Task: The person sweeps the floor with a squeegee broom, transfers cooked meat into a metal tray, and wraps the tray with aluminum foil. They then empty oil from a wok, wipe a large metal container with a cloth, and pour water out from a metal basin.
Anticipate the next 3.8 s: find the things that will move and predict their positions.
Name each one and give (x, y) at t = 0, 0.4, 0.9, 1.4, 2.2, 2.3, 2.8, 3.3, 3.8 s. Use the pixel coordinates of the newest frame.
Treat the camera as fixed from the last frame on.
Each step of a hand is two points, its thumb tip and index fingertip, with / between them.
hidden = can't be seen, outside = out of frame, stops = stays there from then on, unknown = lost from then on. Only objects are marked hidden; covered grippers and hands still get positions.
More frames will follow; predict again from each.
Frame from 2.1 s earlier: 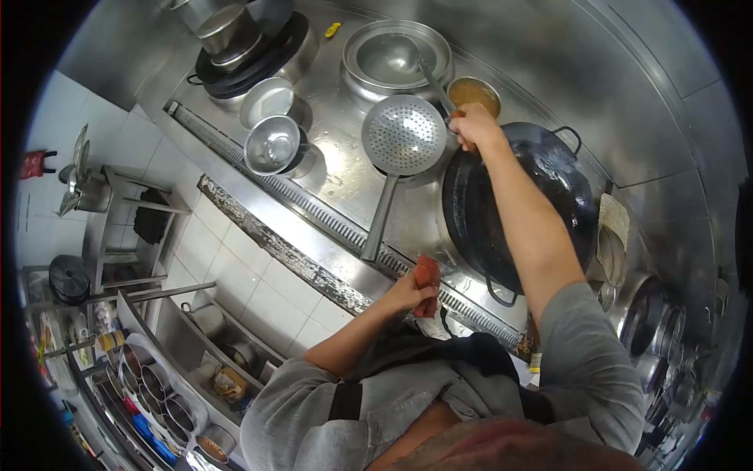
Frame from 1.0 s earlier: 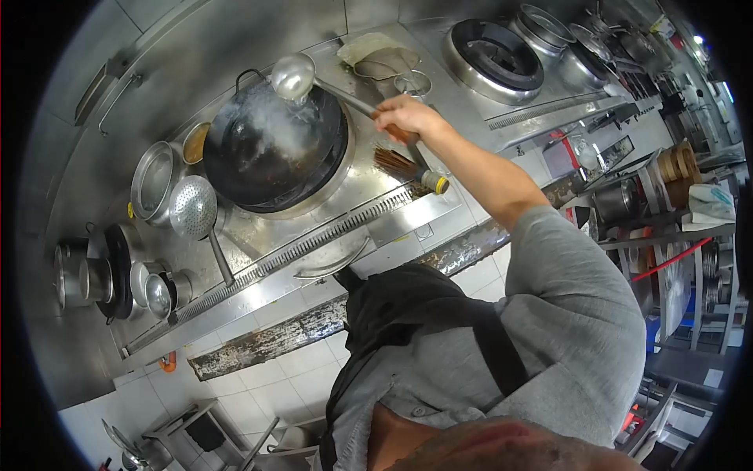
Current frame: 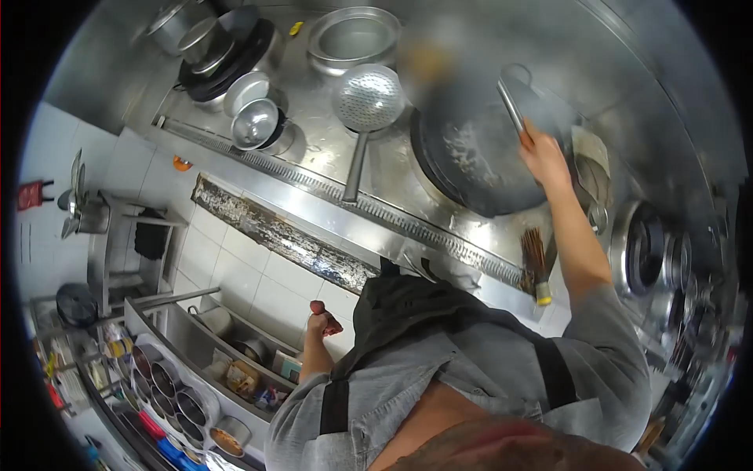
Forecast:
long metal ladle with wooden handle: (507, 101) (371, 49) (509, 98) (565, 209) (525, 175) (533, 188) (543, 219) (543, 219) hidden
red-orange cloth: (326, 318) (325, 324) (336, 332) (343, 331) (365, 262) (369, 248) (466, 277) (519, 364) outside
left hand: (328, 313)/(330, 319) (327, 319)/(326, 323) (343, 330)/(345, 336) (351, 329)/(348, 332) (375, 257)/(366, 249) (382, 244)/(367, 233) (471, 288)/(477, 274) (517, 374)/(525, 369) outside
right hand: (523, 146)/(525, 125) (386, 59)/(386, 62) (539, 144)/(531, 134) (583, 292)/(587, 268) (550, 249)/(552, 227) (555, 254)/(564, 238) (480, 387)/(475, 388) (442, 416)/(436, 416) (407, 470)/(400, 465)

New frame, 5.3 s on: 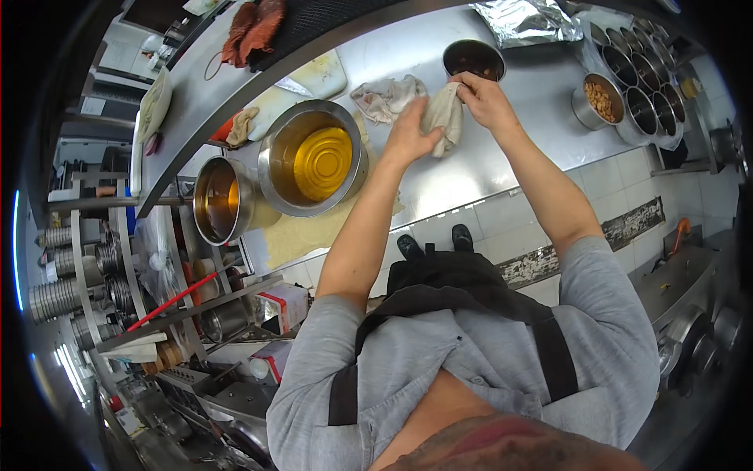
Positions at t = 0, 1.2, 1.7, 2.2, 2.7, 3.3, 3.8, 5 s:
off-white cloth: (444, 118) (434, 120) (439, 143) (426, 129) (401, 120) (454, 173) (457, 137) (491, 167)
left hand: (441, 128)/(425, 94) (447, 86)/(445, 85) (422, 108)/(416, 108) (435, 105)/(432, 101) (388, 77)/(386, 74) (435, 219)/(435, 214) (427, 148)/(417, 137) (462, 156)/(451, 148)
right hand: (458, 87)/(451, 83) (460, 138)/(459, 123) (471, 107)/(475, 106) (440, 153)/(445, 137) (424, 123)/(422, 116) (494, 194)/(488, 186) (462, 112)/(461, 103) (537, 173)/(541, 162)

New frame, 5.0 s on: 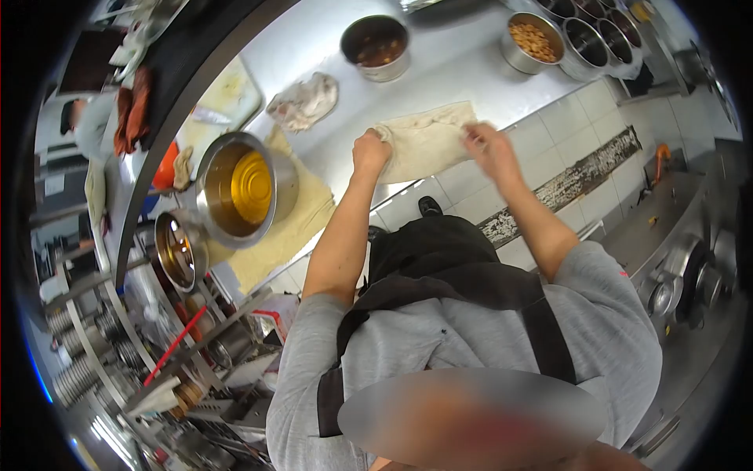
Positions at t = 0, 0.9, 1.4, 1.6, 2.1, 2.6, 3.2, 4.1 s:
off-white cloth: (426, 141) (495, 139) (480, 187) (480, 203) (470, 185) (443, 181) (347, 316) (244, 354)
tan cloth: (182, 168) (182, 168) hidden hidden hidden (278, 92) (305, 319) (236, 364)
left hand: (385, 142)/(373, 136) (242, 222)/(235, 213) (211, 153)/(209, 158) (215, 158)/(213, 163) (181, 126)/(181, 129) (224, 85)/(237, 69) (284, 310)/(279, 290) (246, 369)/(244, 365)
right hand: (463, 143)/(467, 129) (500, 137)/(504, 137) (495, 183)/(497, 174) (493, 203)/(496, 192) (490, 181)/(490, 169) (450, 154)/(445, 154) (312, 302)/(306, 290) (231, 357)/(231, 354)

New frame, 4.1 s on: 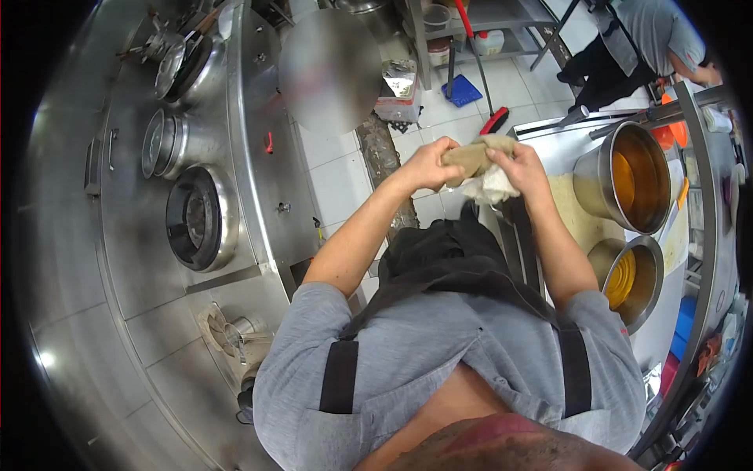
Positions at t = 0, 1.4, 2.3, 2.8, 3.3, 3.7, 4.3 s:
off-white cloth: (491, 186) (414, 51) (388, 91) (369, 73) (390, 65) (377, 65) (355, 66)
tan cloth: (474, 155) (403, 1) (403, 47) (390, 70) (391, 70) (395, 73) (415, 73)
large open-top square metal tin with red and white label: (398, 92) (398, 92) (398, 92) (398, 92) (394, 88) (396, 92) (366, 92)
left hand: (456, 165)/(457, 154) (403, 52)/(398, 49) (383, 94)/(381, 89) (366, 77)/(363, 73) (387, 64)/(384, 65) (391, 71)/(385, 75) (357, 70)/(354, 73)
right hand: (490, 153)/(487, 145) (431, 30)/(427, 42) (418, 59)/(423, 61) (393, 77)/(397, 76) (394, 75)/(396, 76) (395, 80)/(395, 83) (436, 95)/(436, 97)

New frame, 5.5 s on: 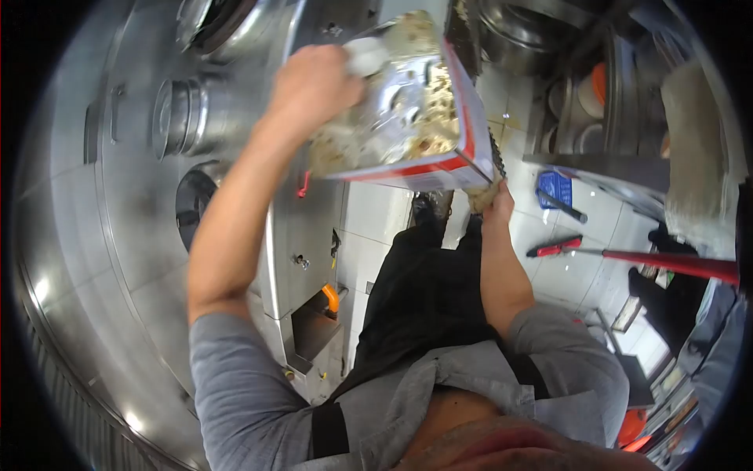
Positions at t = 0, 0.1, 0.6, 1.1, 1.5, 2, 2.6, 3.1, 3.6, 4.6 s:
off-white cloth: (365, 57) (396, 59) (403, 57) (388, 47) (388, 50) (394, 52) (392, 49) (395, 48) (400, 50) (384, 45)
tan cloth: (484, 194) (489, 205) (515, 210) (506, 188) (511, 191) (517, 195) (518, 187) (523, 182) (531, 183) (528, 164)
large open-top square metal tin with red and white label: (406, 112) (423, 118) (452, 115) (439, 102) (437, 105) (443, 107) (439, 100) (440, 98) (445, 99) (433, 88)
left hand: (347, 82)/(337, 72) (378, 80)/(371, 71) (394, 70)/(399, 67) (383, 60)/(387, 58) (380, 62)/(385, 59) (386, 63)/(390, 62) (383, 58)/(389, 58) (389, 57)/(392, 57) (398, 49)/(401, 54) (378, 48)/(385, 51)
right hand: (504, 178)/(493, 175) (513, 187)/(502, 184) (533, 189)/(528, 195) (524, 163)/(524, 173) (528, 165)/(529, 175) (536, 168)/(538, 182) (536, 160)/(541, 172) (539, 154)/(545, 167) (549, 153)/(553, 164) (543, 128)/(555, 143)

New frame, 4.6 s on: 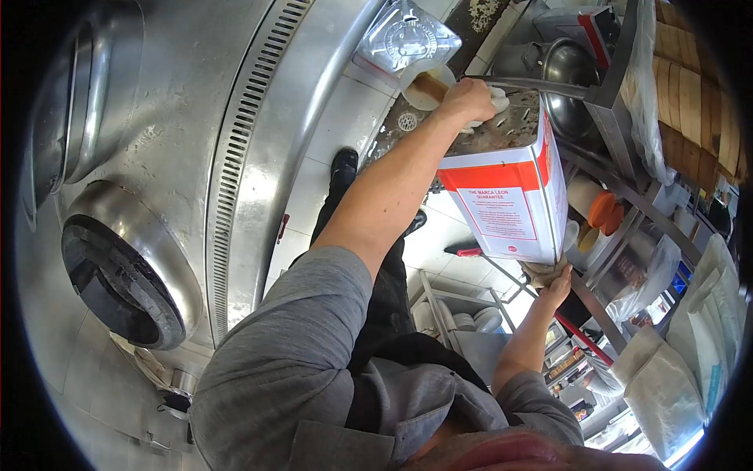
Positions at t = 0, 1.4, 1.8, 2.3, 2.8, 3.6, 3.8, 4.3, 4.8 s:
off-white cloth: (495, 101) (435, 94) (434, 102) (533, 196) (492, 234) (468, 239) (469, 245) (472, 262) (474, 281)
tan cloth: (544, 272) (610, 260) (592, 269) (496, 285) (475, 319) (434, 383) (405, 387) (407, 396) (445, 367)
large open-top square metal tin with red and white label: (504, 172) (523, 152) (517, 166) (512, 233) (477, 235) (450, 247) (447, 239) (456, 269) (452, 291)
left hand: (491, 105)/(485, 102) (451, 86)/(450, 78) (451, 92)/(450, 86) (522, 206)/(519, 190) (478, 245)/(475, 239) (449, 250)/(447, 240) (446, 238)/(449, 226) (459, 267)/(460, 253) (461, 292)/(460, 273)
right hand: (572, 264)/(565, 262) (639, 255)/(630, 244) (623, 267)/(611, 253) (520, 282)/(513, 281) (491, 313)/(485, 314) (449, 380)/(444, 380) (417, 386)/(416, 385) (425, 394)/(420, 393) (462, 371)/(459, 369)

